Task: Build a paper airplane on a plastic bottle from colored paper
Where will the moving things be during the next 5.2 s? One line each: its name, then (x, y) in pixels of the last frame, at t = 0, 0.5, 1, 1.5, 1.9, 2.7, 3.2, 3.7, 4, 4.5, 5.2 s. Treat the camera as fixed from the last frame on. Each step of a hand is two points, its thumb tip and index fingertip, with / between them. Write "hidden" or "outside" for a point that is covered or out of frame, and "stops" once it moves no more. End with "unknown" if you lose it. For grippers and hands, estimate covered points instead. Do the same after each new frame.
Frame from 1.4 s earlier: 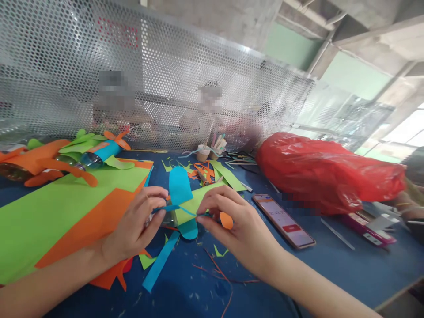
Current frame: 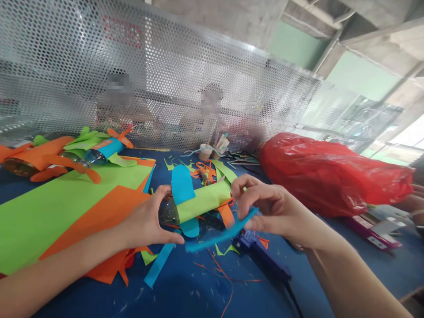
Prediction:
short blue paper strip: (222, 235) (196, 199) (196, 202) (196, 203) (195, 203) (195, 200) (194, 198) (201, 190) (190, 195) (195, 189) (189, 191)
left hand: (180, 234)/(176, 189) (181, 220)/(171, 188) (180, 219)/(172, 188) (180, 220)/(171, 187) (179, 217)/(171, 177) (180, 214)/(182, 206) (180, 210)/(180, 202) (177, 206)/(178, 198) (178, 206)/(179, 200) (176, 202)/(178, 196) (176, 202)/(177, 194)
right hand: (238, 223)/(240, 219) (205, 195)/(206, 192) (207, 197)/(209, 196) (207, 198)/(209, 197) (207, 198)/(209, 199) (205, 196)/(206, 194) (207, 194)/(208, 186) (192, 213)/(182, 195) (198, 206)/(199, 186) (194, 222)/(187, 196) (200, 215)/(198, 190)

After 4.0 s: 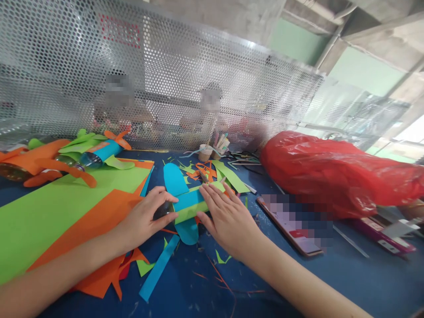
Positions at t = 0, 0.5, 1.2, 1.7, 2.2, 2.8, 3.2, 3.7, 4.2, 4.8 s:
bottle airplane with green body, blue wings and orange tail: (189, 206) (188, 205) (189, 204) (189, 205) (186, 193) (188, 204) stops
short blue paper strip: (189, 199) (193, 193) (187, 194) (191, 198) (180, 181) (184, 194) (183, 192) (183, 191) (186, 192) (188, 192)
left hand: (175, 211)/(176, 204) (173, 207)/(176, 200) (173, 206)/(175, 197) (175, 214)/(175, 206) (163, 191)/(164, 187) (167, 196)/(170, 185) unknown
right hand: (197, 210)/(198, 188) (192, 228)/(185, 200) (199, 220)/(197, 193) (191, 226)/(186, 201) (223, 187)/(226, 165) (221, 201)/(216, 173) (220, 198)/(215, 174) (219, 194)/(212, 180) unknown

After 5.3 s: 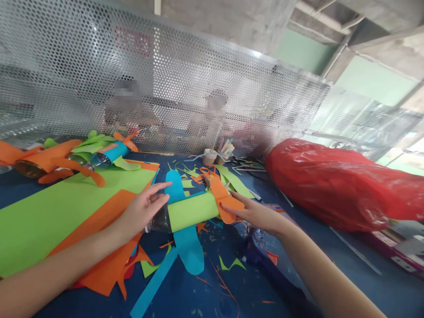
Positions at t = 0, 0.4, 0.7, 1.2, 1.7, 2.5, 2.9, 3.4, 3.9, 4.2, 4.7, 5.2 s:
bottle airplane with green body, blue wings and orange tail: (192, 212) (193, 204) (193, 205) (191, 205) (191, 204) (187, 192) (177, 169) (180, 177) stops
blue hot glue gun: (262, 255) (262, 255) (262, 255) (262, 255) (267, 260) (257, 233) stops
green paper strip: (237, 183) (237, 183) (237, 183) (237, 183) (237, 183) (237, 183) (237, 183) (236, 179) (232, 168) (218, 189) (183, 225) (183, 235)
left hand: (170, 195)/(173, 186) (174, 203)/(176, 193) (178, 211)/(176, 195) (178, 212)/(178, 197) (178, 212)/(177, 194) (170, 205)/(170, 181) (161, 185)/(157, 169) (160, 189)/(164, 184) (166, 197)/(170, 193) (166, 197)/(171, 190) (161, 190)/(181, 205) (175, 202)/(174, 201)
right hand: (220, 206)/(216, 192) (220, 197)/(217, 198) (223, 194)/(222, 203) (250, 226)/(260, 230) (267, 266)/(265, 255) (256, 238)/(253, 229) (255, 238)/(254, 225) (234, 196)/(232, 191) (236, 183)/(233, 177) (218, 215)/(203, 201) (192, 280)/(178, 278) (187, 308)/(184, 315)

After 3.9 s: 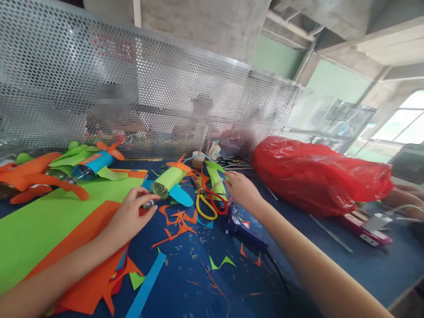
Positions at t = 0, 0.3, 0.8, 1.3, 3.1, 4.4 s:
green paper strip: (217, 169) (199, 191) (166, 232) (167, 242) (200, 188) (200, 188)
green paper strip: (217, 185) (217, 185) (217, 185) (217, 185) hidden (185, 276)
left hand: (154, 203)/(158, 199) (154, 203)/(159, 196) (146, 198)/(168, 210) (163, 208)/(162, 207) (169, 213)/(169, 212) (188, 275)/(191, 264)
right hand: (223, 183)/(220, 177) (206, 215)/(190, 204) (182, 284)/(167, 284) (176, 312)/outside unknown

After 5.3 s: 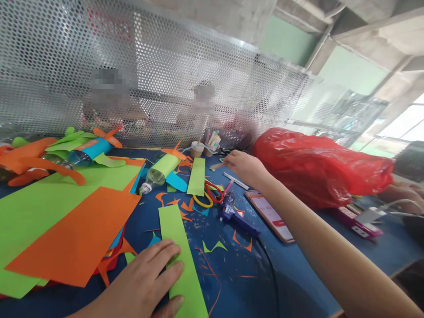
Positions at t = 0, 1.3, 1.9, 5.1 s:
beige pen: (218, 165) (186, 234) (203, 243) (193, 232)
left hand: (178, 297)/(183, 269) (173, 254)/(177, 235) (187, 255)/(191, 265) unknown
right hand: (227, 165)/(223, 166) (186, 238)/(187, 231) (182, 262)/(198, 244) (184, 229)/(196, 233)

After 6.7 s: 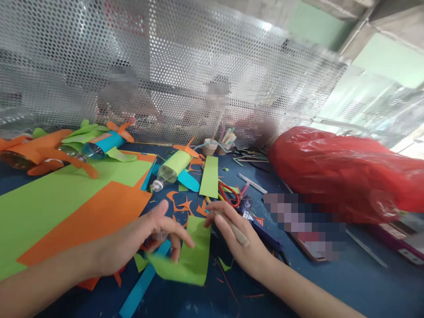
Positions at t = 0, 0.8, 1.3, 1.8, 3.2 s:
bottle airplane with green body, blue wings and orange tail: (176, 165) (176, 165) (177, 165) hidden (177, 192)
green paper strip: (191, 254) (199, 269) (197, 266) (197, 192) (195, 140)
beige pen: (233, 229) (215, 228) stops
left hand: (168, 203)/(186, 246) (158, 193)/(166, 190) (158, 186)/(165, 179) unknown
right hand: (215, 216)/(208, 214) (224, 225)/(201, 215) (210, 308)/(196, 303) (209, 185)/(203, 198) (186, 119)/(182, 123)

